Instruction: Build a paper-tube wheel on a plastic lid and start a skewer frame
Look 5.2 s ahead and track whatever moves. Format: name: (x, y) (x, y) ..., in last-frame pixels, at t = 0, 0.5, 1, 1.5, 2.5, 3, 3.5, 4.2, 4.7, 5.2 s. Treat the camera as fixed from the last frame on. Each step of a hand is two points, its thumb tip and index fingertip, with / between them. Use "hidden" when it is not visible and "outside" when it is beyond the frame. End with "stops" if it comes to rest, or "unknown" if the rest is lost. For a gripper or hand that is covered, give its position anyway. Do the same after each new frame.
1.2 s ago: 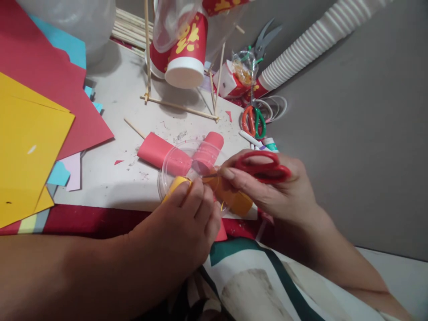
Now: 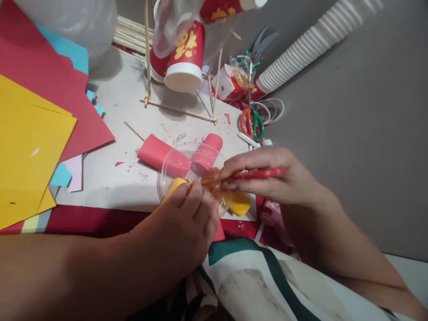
small red-handled scissors: (249, 176) (276, 184) (247, 178) stops
paper-tube wheel on clear plastic lid: (192, 177) (201, 177) (217, 180) (220, 182) (222, 183) (222, 183) (222, 183) (222, 183) (221, 184) (293, 207)
large orange-and-green scissors: (251, 114) (251, 114) (251, 114) (255, 105) (260, 106) (285, 107) (348, 109) (374, 164) (287, 173) (296, 179)
left hand: (207, 227)/(217, 204) (232, 235)/(230, 202) (203, 157)/(203, 140) (218, 140)/(197, 126) (246, 143)/(217, 140) (246, 123)/(223, 122) outside/(385, 123) (278, 116)/(234, 120) (245, 140)/(218, 137) (304, 141)/(269, 137)
right hand: (223, 189)/(222, 189) (265, 184)/(259, 173) (302, 179)/(287, 162) (254, 122)/(254, 123) (265, 108)/(267, 112) unknown

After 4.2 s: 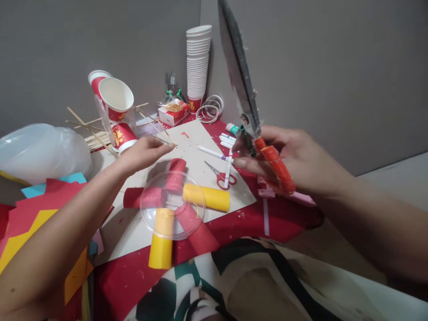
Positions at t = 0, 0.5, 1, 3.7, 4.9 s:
paper-tube wheel on clear plastic lid: (173, 204) (174, 206) (176, 210) (185, 242) (185, 241)
large orange-and-green scissors: (254, 134) (235, 160) (242, 161) (275, 177) (261, 168)
left hand: (181, 146)/(171, 156) (180, 165)/(168, 171) (181, 164)/(174, 166) (188, 184)/(187, 192) (195, 186)/(191, 199)
right hand: (232, 165)/(237, 156) (222, 179)/(238, 165) (229, 180)/(245, 167) (257, 199)/(273, 183) (250, 192)/(268, 171)

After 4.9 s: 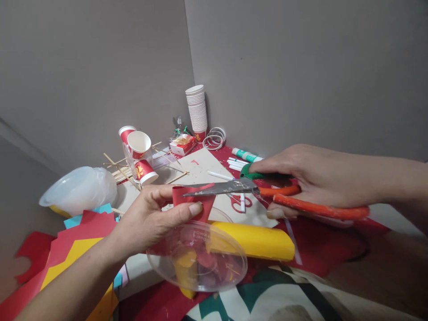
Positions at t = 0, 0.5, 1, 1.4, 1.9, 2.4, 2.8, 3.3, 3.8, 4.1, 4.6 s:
paper-tube wheel on clear plastic lid: (197, 248) (198, 249) (198, 249) (198, 248) (199, 249) (199, 249) (199, 249) (199, 249) (182, 232) (175, 226) (168, 227)
large orange-and-green scissors: (264, 190) (262, 190) (262, 190) (262, 189) (261, 189) (252, 184) (252, 185) (251, 184) (267, 153) (262, 159) (252, 174)
left hand: (202, 207)/(201, 218) (204, 209)/(201, 220) (205, 207)/(202, 219) (205, 208)/(204, 220) (204, 208)/(203, 218) (208, 206)/(209, 213) (209, 207)/(207, 214) (211, 206)/(207, 213) (180, 183)/(182, 189) (168, 189)/(163, 167) (161, 197)/(157, 195)
right hand: (255, 212)/(273, 192) (251, 216)/(265, 190) (252, 217)/(263, 191) (250, 213)/(270, 192) (253, 208)/(274, 189) (243, 204)/(249, 184) (241, 204)/(250, 188) (244, 204)/(262, 188) (253, 168)/(262, 170) (249, 168)/(278, 184) (239, 177)/(250, 196)

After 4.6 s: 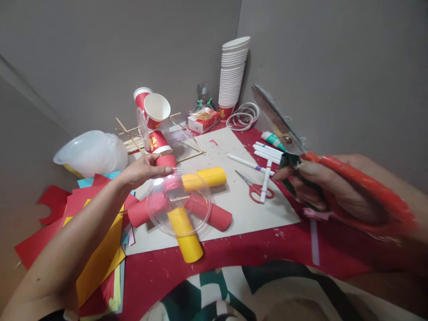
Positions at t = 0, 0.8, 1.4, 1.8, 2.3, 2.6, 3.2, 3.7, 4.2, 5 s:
paper-tube wheel on clear plastic lid: (178, 202) (178, 204) (175, 219) (166, 206) (164, 228) (174, 222) (185, 219) (194, 212) (200, 213) (193, 214)
large orange-and-green scissors: (304, 159) (287, 189) (286, 193) (276, 196) (265, 199) (259, 195) (257, 194) (259, 193) (262, 198) (263, 197)
left hand: (174, 171)/(169, 168) (205, 177)/(200, 167) (211, 195)/(204, 193) (198, 171)/(199, 168) (192, 175)/(196, 162) (205, 173)/(202, 169) (210, 165)/(215, 160) (218, 163)/(227, 152) (218, 166)/(227, 157) (217, 167)/(219, 163)
right hand: (289, 159)/(285, 184) (281, 190)/(266, 209) (268, 201)/(284, 216) unknown

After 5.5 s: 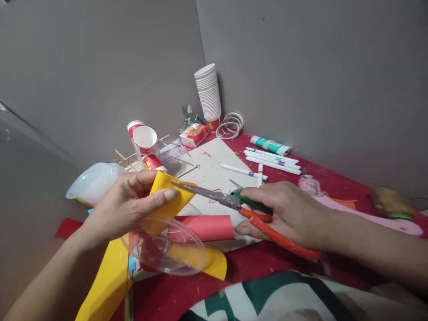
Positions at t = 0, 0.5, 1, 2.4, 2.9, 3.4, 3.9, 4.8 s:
paper-tube wheel on clear plastic lid: (164, 238) (164, 242) (163, 245) (170, 251) (173, 251) (173, 248) (185, 218) (192, 211)
large orange-and-green scissors: (243, 209) (245, 208) (245, 209) (242, 212) (241, 210) (239, 214) (250, 176) hidden
left hand: (180, 194)/(180, 200) (182, 199)/(180, 205) (181, 201)/(185, 201) (190, 210)/(188, 222) (195, 215)/(207, 220) (197, 211)/(203, 219) (206, 176)/(199, 163) (202, 223)/(201, 202)
right hand: (233, 225)/(256, 216) (233, 223)/(250, 213) (231, 226)/(251, 215) (232, 245)/(251, 218) (237, 215)/(250, 215) (230, 218)/(252, 221) (233, 192)/(246, 197) unknown

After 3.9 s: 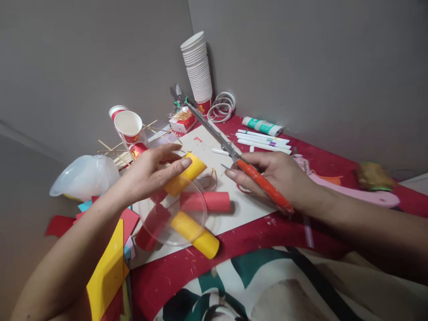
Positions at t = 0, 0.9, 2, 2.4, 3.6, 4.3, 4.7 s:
paper-tube wheel on clear plastic lid: (173, 209) (182, 199) (178, 210) (177, 201) (175, 209) (175, 215) (182, 218)
large orange-and-green scissors: (239, 160) hidden (257, 162) (250, 159) (240, 171) (273, 146) (277, 141)
left hand: (192, 164)/(186, 150) (192, 212)/(191, 190) (220, 167)/(211, 175) (174, 147)/(178, 149) (162, 223)/(170, 233) (171, 246)/(175, 244) (182, 248)/(181, 241)

